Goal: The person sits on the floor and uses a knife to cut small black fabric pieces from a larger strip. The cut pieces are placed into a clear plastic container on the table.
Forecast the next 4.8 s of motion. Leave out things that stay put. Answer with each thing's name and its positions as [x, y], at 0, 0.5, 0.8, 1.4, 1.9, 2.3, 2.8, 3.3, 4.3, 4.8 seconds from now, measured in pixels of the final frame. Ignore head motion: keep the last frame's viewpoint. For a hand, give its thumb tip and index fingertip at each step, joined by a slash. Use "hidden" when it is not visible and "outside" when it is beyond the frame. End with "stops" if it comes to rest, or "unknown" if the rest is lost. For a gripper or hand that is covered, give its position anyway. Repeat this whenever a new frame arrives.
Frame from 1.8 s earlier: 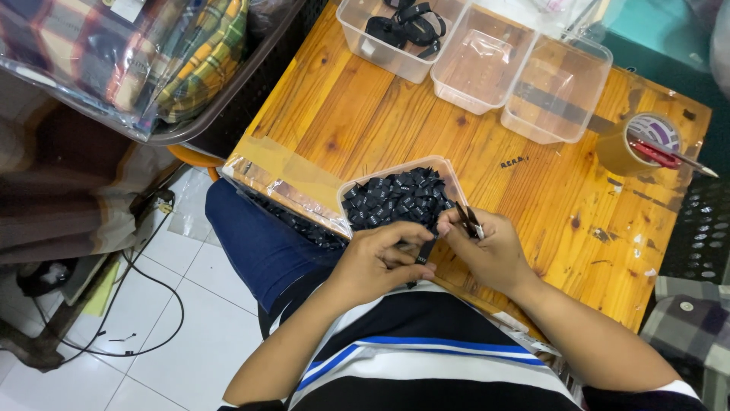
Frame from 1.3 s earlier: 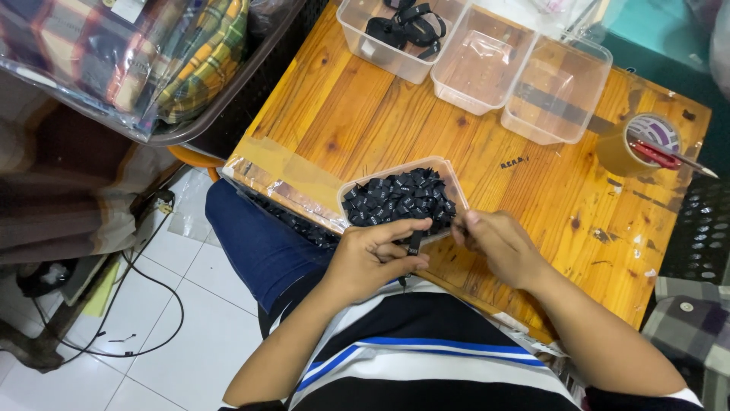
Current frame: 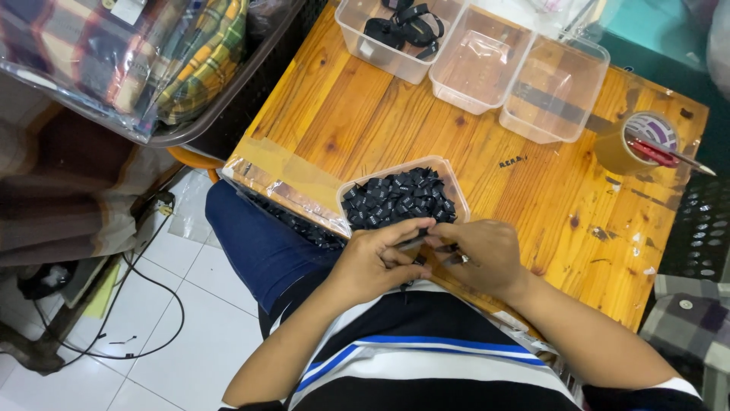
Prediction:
black thread snips: [451, 249] [454, 239] [458, 222] [465, 228] [468, 220] hidden hidden hidden [462, 230] [466, 232]
left hand: [429, 276]/[431, 221] [427, 280]/[422, 203] [422, 270]/[406, 189] [431, 272]/[425, 216] [434, 280]/[437, 247] [420, 266]/[419, 229] [429, 273]/[430, 237] [432, 274]/[432, 228] [426, 275]/[403, 186] [426, 275]/[417, 196]
right hand: [432, 244]/[429, 231] [435, 242]/[441, 220] [439, 220]/[437, 211] [432, 236]/[431, 233] [433, 220]/[435, 228] [456, 229]/[473, 261] [437, 230]/[457, 271] [446, 233]/[452, 266] [434, 230]/[435, 222] [435, 235]/[434, 234]

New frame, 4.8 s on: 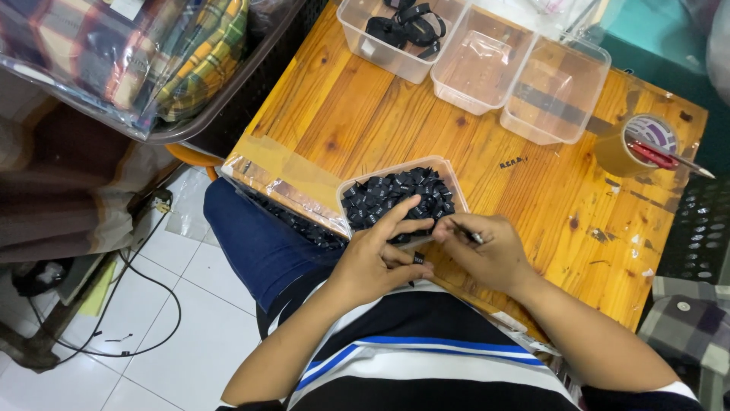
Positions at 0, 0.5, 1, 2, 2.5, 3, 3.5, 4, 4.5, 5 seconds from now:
black thread snips: [467, 233] [459, 236] [465, 224] [431, 245] [431, 247] [432, 246] [432, 246] [478, 243] [471, 223] [490, 190]
short black label strip: [419, 258] [422, 252] [424, 259] [419, 252] [420, 254] [420, 253] [419, 253] [415, 260] [400, 234] hidden
left hand: [426, 275]/[418, 196] [428, 272]/[423, 203] [435, 280]/[439, 249] [430, 273]/[431, 236] [430, 276]/[433, 239] [428, 274]/[431, 236] [424, 273]/[430, 236] [428, 271]/[428, 215] [412, 247]/[409, 225] [380, 203]/[382, 169]
right hand: [436, 235]/[434, 235] [431, 244]/[426, 244] [432, 236]/[430, 236] [440, 234]/[456, 273] [443, 236]/[459, 276] [443, 236]/[460, 275] [440, 236]/[456, 275] [434, 258]/[449, 238] [441, 222]/[440, 215] [468, 188]/[463, 185]

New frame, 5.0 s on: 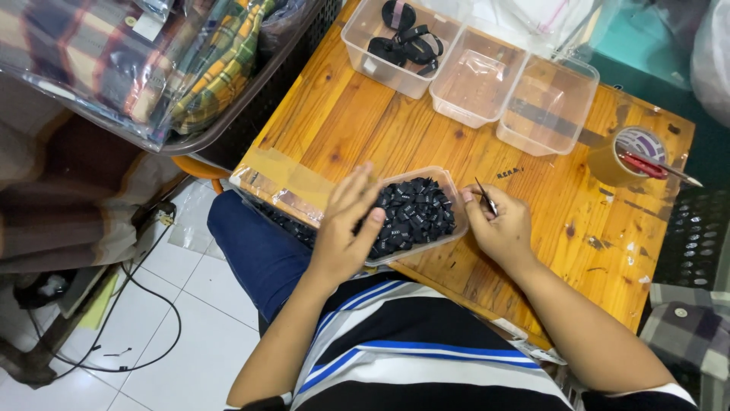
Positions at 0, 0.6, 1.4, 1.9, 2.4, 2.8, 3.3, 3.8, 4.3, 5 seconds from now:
black thread snips: [487, 199] [488, 198] [467, 201] [479, 203] [488, 191] [488, 190] [485, 194] [492, 195] [520, 201] [590, 162]
loose roll of black label ribbon: [415, 48] [415, 48] [415, 48] [415, 48] [430, 48] [423, 55] [409, 4] [342, 138] [414, 265] [251, 198]
left hand: [382, 210]/[384, 178] [347, 198]/[354, 173] [418, 279]/[421, 210] [398, 132]/[396, 119] [415, 25]/[429, 29] [417, 38]/[424, 28] [418, 21]/outside [330, 139]/[343, 122] [410, 258]/[443, 259] [247, 181]/[269, 173]
right hand: [466, 197]/[461, 194] [472, 200]/[473, 200] [458, 204]/[466, 212] [462, 197]/[467, 208] [472, 187]/[471, 201] [469, 190]/[488, 206] [468, 194]/[474, 208] [471, 198]/[467, 206] [491, 217]/[500, 215] [541, 159]/[567, 174]

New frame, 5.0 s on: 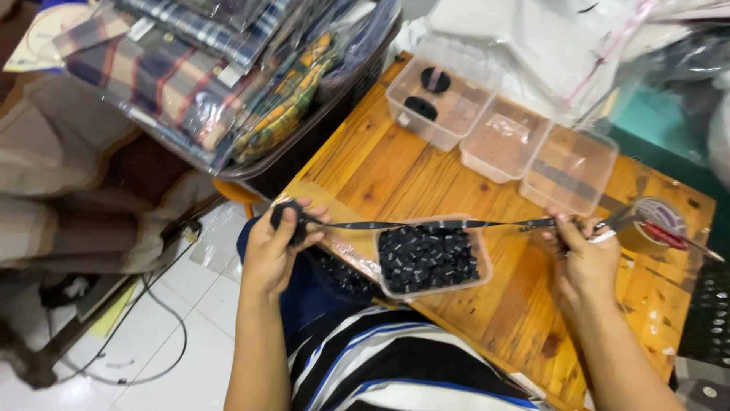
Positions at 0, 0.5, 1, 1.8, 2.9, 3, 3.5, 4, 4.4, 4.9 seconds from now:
black thread snips: [608, 226] [609, 232] [612, 235] [607, 229] [523, 243] [517, 242] [517, 243] [510, 284] stops
loose roll of black label ribbon: [290, 223] [241, 229] [278, 221] [310, 245] [358, 267] [292, 275] [280, 291] [398, 292] [456, 301] [466, 302]
left hand: [291, 208]/[308, 202] [256, 226]/[262, 215] [292, 222]/[288, 204] [327, 246]/[323, 234] [308, 227]/[310, 223] [244, 239]/[235, 234] [259, 236]/[254, 230] [423, 285]/[423, 281] [453, 309]/[460, 304] [459, 307]/[466, 314]
right hand: [561, 217]/[585, 234] [565, 215]/[588, 239] [575, 215]/[592, 235] [561, 215]/[581, 231] [482, 250]/[514, 253] [479, 250]/[510, 256] [477, 250]/[508, 265] [477, 292]/[473, 287] [465, 299]/[469, 292] [471, 296]/[473, 291]

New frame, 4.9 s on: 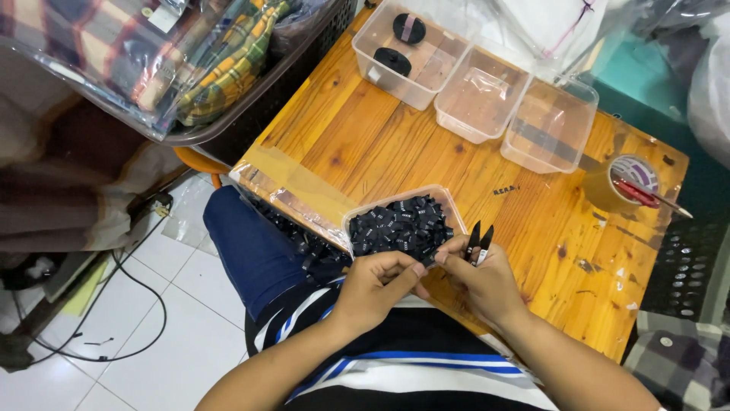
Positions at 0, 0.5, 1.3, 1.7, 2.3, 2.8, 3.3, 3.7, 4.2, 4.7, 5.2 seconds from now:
black thread snips: [478, 244] [475, 247] [438, 282] [436, 280] [434, 277] [435, 278] [435, 279] [436, 280] [439, 270] [464, 251] [473, 235]
loose roll of black label ribbon: [428, 261] [422, 260] [412, 260] [414, 259] [415, 257] [416, 259] [416, 260] [416, 260] [417, 266] [424, 266] [432, 262]
left hand: [423, 267]/[430, 273] [415, 265]/[420, 262] [408, 260]/[411, 252] [416, 257]/[420, 253] [417, 257]/[420, 254] [419, 260]/[423, 255] [417, 263]/[422, 261] [417, 263]/[423, 259] [420, 265]/[424, 263] [422, 272]/[430, 269] [424, 274]/[428, 268]
right hand: [438, 256]/[440, 252] [435, 257]/[438, 251] [438, 260]/[433, 295] [436, 259]/[434, 297] [436, 255]/[439, 295] [438, 256]/[441, 297] [433, 257]/[440, 300] [434, 256]/[439, 299] [440, 248]/[439, 291] [428, 265]/[431, 254] [446, 252]/[444, 251]

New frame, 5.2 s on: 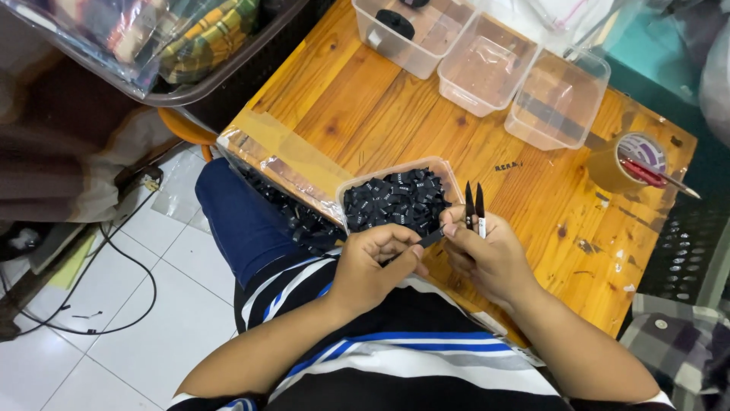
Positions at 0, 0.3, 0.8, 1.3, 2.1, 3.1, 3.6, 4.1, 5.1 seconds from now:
black thread snips: [474, 211] [470, 209] [430, 249] [427, 250] [422, 250] [422, 248] [421, 249] [427, 245] [420, 245]
loose roll of black label ribbon: [430, 237] [427, 238] [405, 227] [405, 230] stops
left hand: [422, 250]/[426, 244] [424, 242]/[425, 237] [404, 228]/[407, 223] [406, 234]/[411, 229] stops
right hand: [446, 228]/[443, 227] [454, 219]/[440, 225] [435, 236]/[412, 268] [432, 234]/[419, 274] [425, 233]/[427, 273] [424, 233]/[430, 274] stops

